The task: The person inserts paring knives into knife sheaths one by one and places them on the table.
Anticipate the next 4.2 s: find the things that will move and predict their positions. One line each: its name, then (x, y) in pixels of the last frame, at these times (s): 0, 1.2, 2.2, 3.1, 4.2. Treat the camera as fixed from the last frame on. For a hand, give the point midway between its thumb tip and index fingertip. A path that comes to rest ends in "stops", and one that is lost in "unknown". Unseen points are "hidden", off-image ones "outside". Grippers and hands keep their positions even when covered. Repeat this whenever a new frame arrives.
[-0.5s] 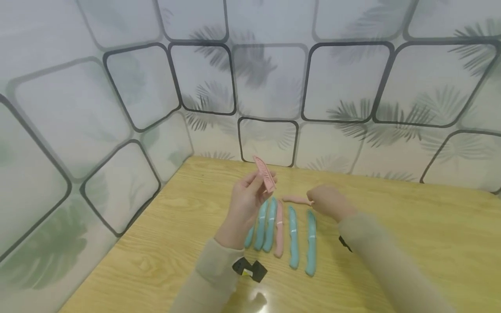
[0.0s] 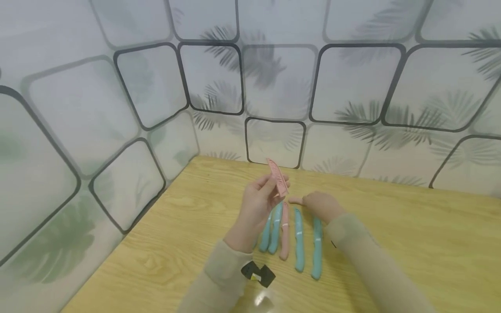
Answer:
pink knife sheath: (278, 177) (282, 176) (277, 179) (281, 181) (294, 188)
pink-handled paring knife with white blade: (308, 203) (342, 189) (332, 216) (322, 224) (326, 222)
left hand: (279, 175) (287, 175) (281, 176) (283, 176) (301, 187)
right hand: (303, 202) (339, 189) (332, 223) (322, 233) (327, 227)

